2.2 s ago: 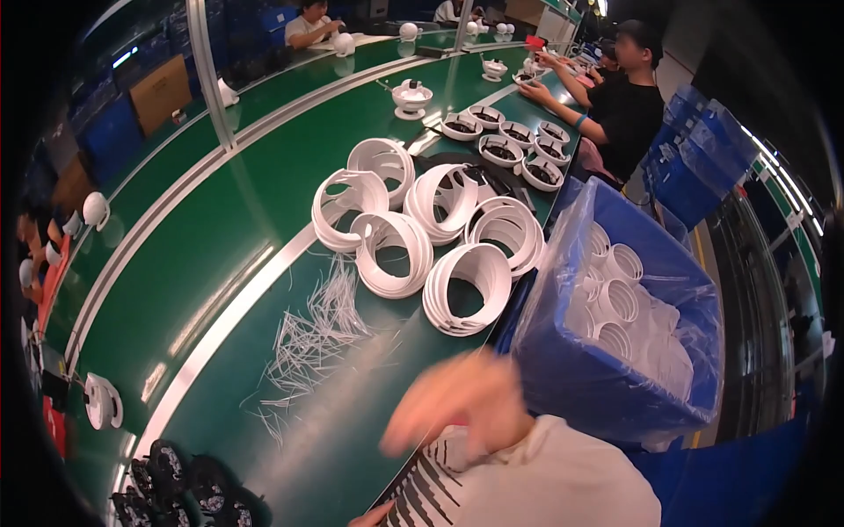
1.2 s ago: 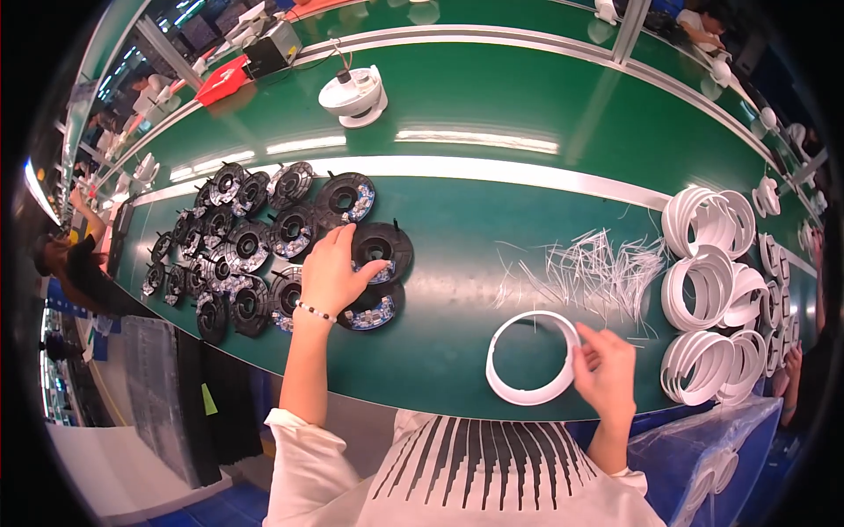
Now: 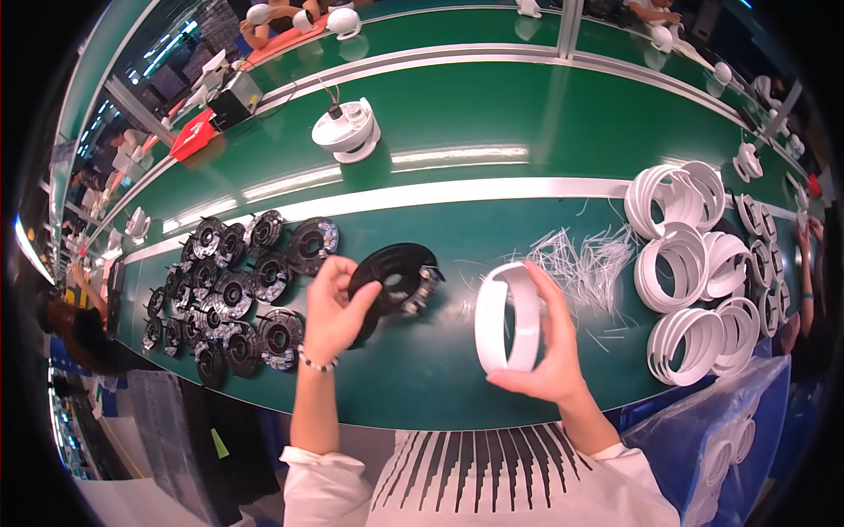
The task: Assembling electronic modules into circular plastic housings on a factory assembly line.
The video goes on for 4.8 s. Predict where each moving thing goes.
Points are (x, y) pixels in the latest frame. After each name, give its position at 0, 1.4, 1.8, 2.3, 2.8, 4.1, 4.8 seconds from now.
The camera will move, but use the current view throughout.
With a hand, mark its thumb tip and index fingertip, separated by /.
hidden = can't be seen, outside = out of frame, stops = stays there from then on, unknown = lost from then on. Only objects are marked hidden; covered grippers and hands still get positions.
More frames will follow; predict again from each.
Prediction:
white plastic housing ring: (509, 320) (458, 320) (449, 316) (386, 181) (412, 140) stops
black round circuit module: (393, 282) (460, 319) (449, 313) (385, 184) (412, 142) stops
white plastic housing ring: (694, 347) (694, 347) (694, 347) (694, 347) (692, 339) (458, 362) (452, 363)
black round circuit module: (342, 317) (342, 317) (342, 317) (342, 317) (342, 317) (394, 309) (388, 301)
left hand: (375, 285)/(360, 273) (389, 297)/(455, 278) (408, 336)/(440, 279) (337, 169)/(370, 166) (312, 140)/(314, 144) (380, 307)/(371, 281) (372, 300)/(367, 280)
right hand: (485, 375)/(535, 269) (450, 382)/(475, 266) (424, 374)/(484, 277) (614, 358)/(658, 324) (664, 335)/(676, 335) (438, 409)/(455, 337) (468, 416)/(453, 330)

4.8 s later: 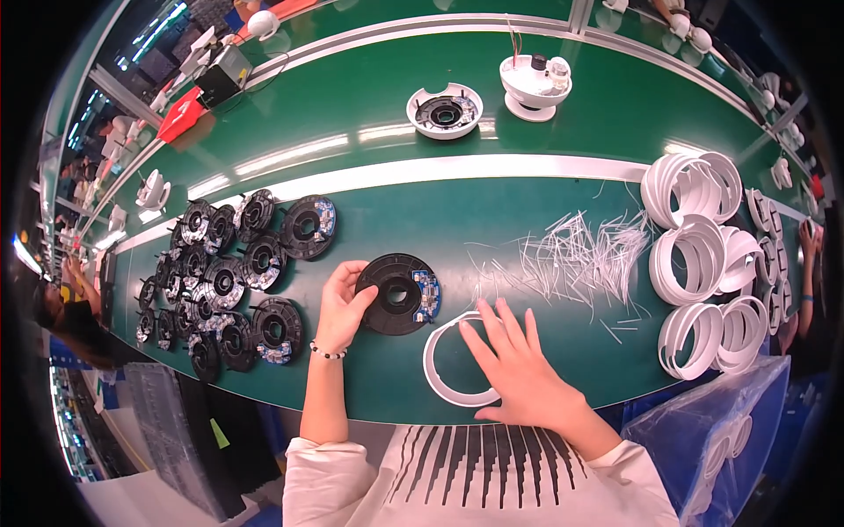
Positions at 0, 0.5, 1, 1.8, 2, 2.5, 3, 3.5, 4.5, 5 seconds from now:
white plastic housing ring: (467, 360) (495, 313) (472, 323) (460, 332) (461, 311) (442, 157) (641, 125) stops
black round circuit module: (397, 294) (432, 300) (473, 320) (463, 328) (463, 307) (445, 158) (643, 126) stops
white plastic housing ring: (695, 340) (695, 340) (695, 340) (695, 340) (695, 340) (695, 340) (694, 340) (704, 347) (489, 373) (503, 355)
black round circuit module: (307, 227) (307, 227) (307, 227) (307, 227) (307, 227) (307, 227) (307, 227) (338, 218) (398, 264) (394, 265)
left hand: (376, 287)/(371, 265) (405, 297)/(397, 271) (411, 292)/(465, 282) (400, 318)/(462, 286) (386, 313)/(448, 274) (379, 157)/(403, 148) (389, 154)/(375, 120) (327, 213)/(323, 190) (366, 249)/(375, 242) (360, 247)/(373, 241)
right hand: (480, 411)/(466, 323) (471, 372)/(533, 263) (457, 378)/(501, 269) (449, 382)/(500, 283) (450, 377)/(521, 277) (648, 346)/(664, 336) (676, 343)/(681, 347) (668, 394)/(669, 394) (502, 420)/(465, 354) (507, 416)/(503, 392)

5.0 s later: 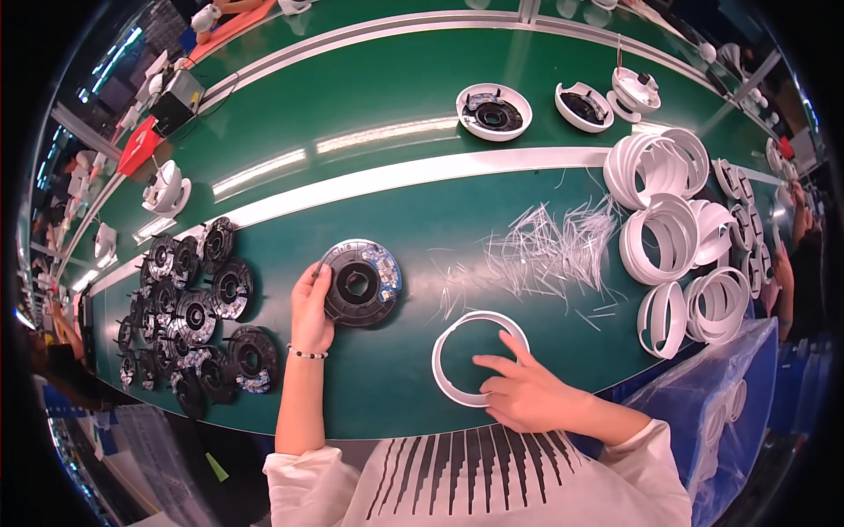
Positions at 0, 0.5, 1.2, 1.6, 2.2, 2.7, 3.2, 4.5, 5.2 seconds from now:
white plastic housing ring: (480, 358) (489, 309) (448, 346) (446, 345) (442, 343) (434, 334) (414, 127) (332, 138) (332, 138)
black round circuit module: (357, 282) (391, 295) (444, 340) (444, 340) (443, 339) (434, 333) (411, 129) (326, 141) (326, 141)
white plastic housing ring: (665, 319) (665, 319) (665, 319) (665, 319) (665, 319) (665, 319) (665, 319) (455, 369) (448, 357)
black round circuit module: (252, 358) (252, 358) (252, 358) (252, 358) (252, 358) (252, 358) (252, 358) (261, 356) (308, 353)
left hand: (323, 266)/(335, 259) (351, 275)/(361, 266) (381, 291)/(438, 286) (386, 295)/(447, 287) (374, 325)/(442, 289) (392, 308)/(442, 273) (382, 119)/(386, 112) (245, 348)/(230, 325) (317, 344)/(290, 311)
right hand: (493, 418)/(485, 395) (465, 371)/(523, 256) (434, 396)/(485, 280) (449, 389)/(455, 299) (440, 388)/(462, 273) (423, 373)/(464, 265) (609, 341)/(652, 314) (486, 404)/(476, 400) (464, 400)/(444, 386)

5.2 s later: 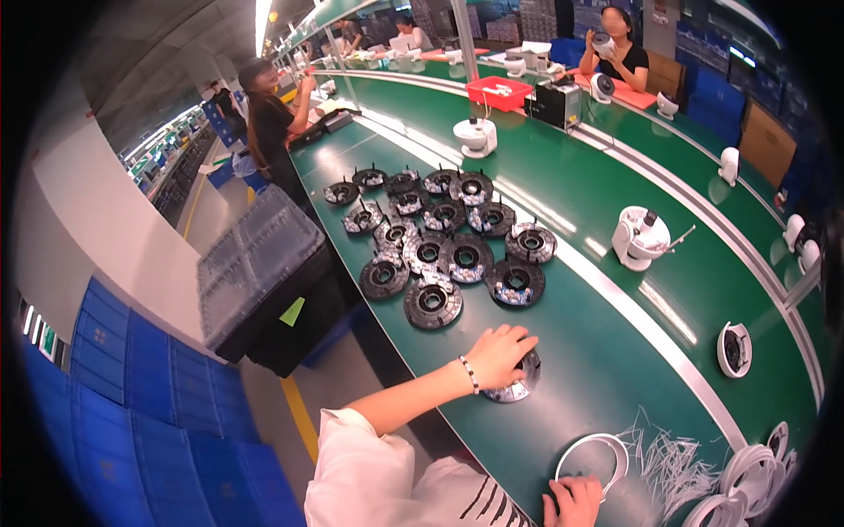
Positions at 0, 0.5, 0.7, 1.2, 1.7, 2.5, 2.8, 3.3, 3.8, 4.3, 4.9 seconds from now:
white plastic housing ring: (591, 469) (585, 477) (576, 475) (577, 477) (630, 468) (605, 451) (600, 450) (587, 441) (592, 435) (585, 437) (582, 435)
black round circuit module: (510, 373) (506, 398) (550, 383) (605, 382) (602, 410) (584, 441) (579, 447) (586, 438) (591, 431) (585, 437) (581, 437)
left hand: (520, 374)/(533, 339) (519, 383)/(523, 367) (550, 367)/(550, 359) (604, 364)/(606, 354) (608, 390)/(615, 383) (600, 400)/(618, 424) (609, 394)/(625, 433) (608, 388)/(626, 420) (609, 392)/(629, 413) (596, 372)/(631, 416) (600, 416)/(622, 413)
right hand: (553, 500)/(559, 481) (567, 514)/(572, 497) (555, 513)/(559, 505) (539, 508)/(596, 461) (596, 486)/(675, 460) (578, 478)/(655, 441) (575, 475)/(654, 440) (561, 460)/(645, 432) (573, 461)/(650, 421) (567, 473)/(645, 418) (563, 462)/(646, 424)

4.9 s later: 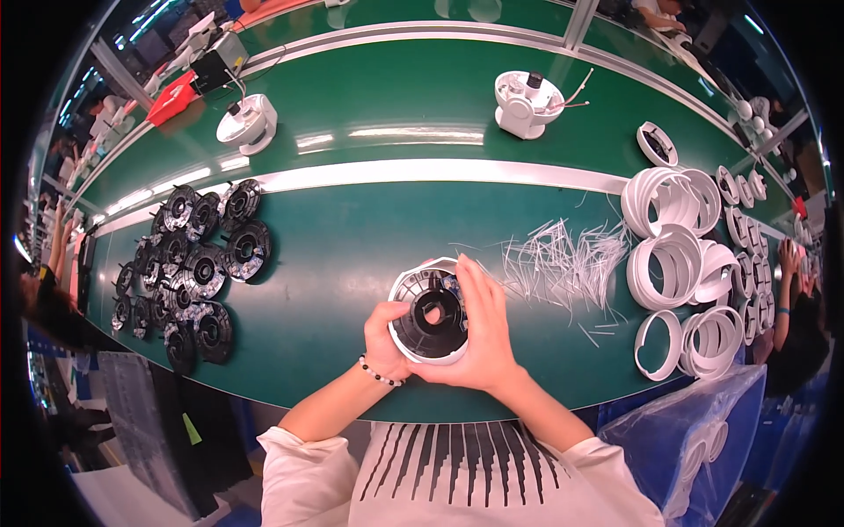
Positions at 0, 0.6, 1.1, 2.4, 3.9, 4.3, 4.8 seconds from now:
white plastic housing ring: (433, 311) (466, 301) (517, 149) (594, 130) stops
black round circuit module: (433, 314) (462, 301) (517, 149) (594, 130) stops
white plastic housing ring: (658, 345) (658, 345) (665, 334) hidden (492, 304) (477, 313) (468, 317)
black round circuit module: (247, 250) (247, 250) (247, 250) (305, 300) (486, 304) (469, 315) (465, 313)
left hand: (402, 299)/(436, 269) (408, 251)/(452, 267) (429, 145)/(415, 132) (358, 291)/(337, 275) (418, 285)/(472, 279) (421, 281)/(464, 282) (417, 277)/(466, 280)
right hand: (419, 364)/(461, 263) (471, 330)/(485, 297) (635, 329)/(659, 313) (638, 366)/(648, 367) (454, 364)/(523, 263) (462, 382)/(498, 267) (438, 386)/(484, 268)

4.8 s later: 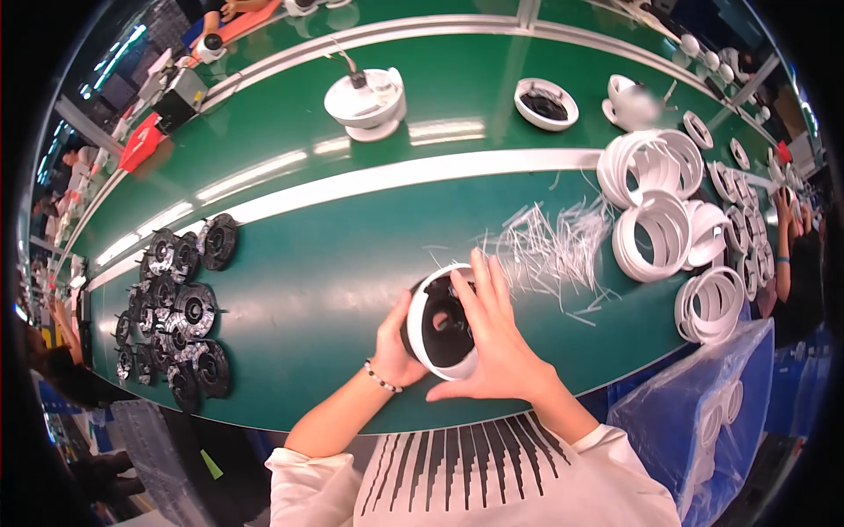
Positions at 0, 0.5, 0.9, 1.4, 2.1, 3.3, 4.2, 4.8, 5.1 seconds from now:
white plastic housing ring: (450, 321) (452, 325) (454, 309) (431, 313) (374, 189) (416, 110) stops
black round circuit module: (442, 320) (441, 319) (425, 314) (430, 313) (373, 192) (416, 111) stops
white plastic housing ring: (651, 235) (651, 235) (651, 235) (651, 235) (658, 237) (496, 358) (466, 330) (464, 327) (452, 328)
black round circuit module: (218, 241) (218, 241) (218, 241) (218, 241) (218, 241) (249, 244) (448, 330) stops
left hand: (397, 286)/(447, 282) (389, 287)/(434, 263) (377, 283)/(426, 273) (355, 286)/(431, 274) (340, 168)/(369, 164) (251, 240)/(234, 213) (451, 386)/(464, 323) (388, 282)/(452, 288) (397, 285)/(458, 292)
right hand: (432, 393)/(460, 269) (452, 384)/(448, 275) (456, 385)/(463, 244) (431, 371)/(436, 260) (635, 244)/(655, 239) (501, 395)/(529, 309) (448, 390)/(515, 273) (455, 383)/(504, 277) (438, 383)/(500, 274)

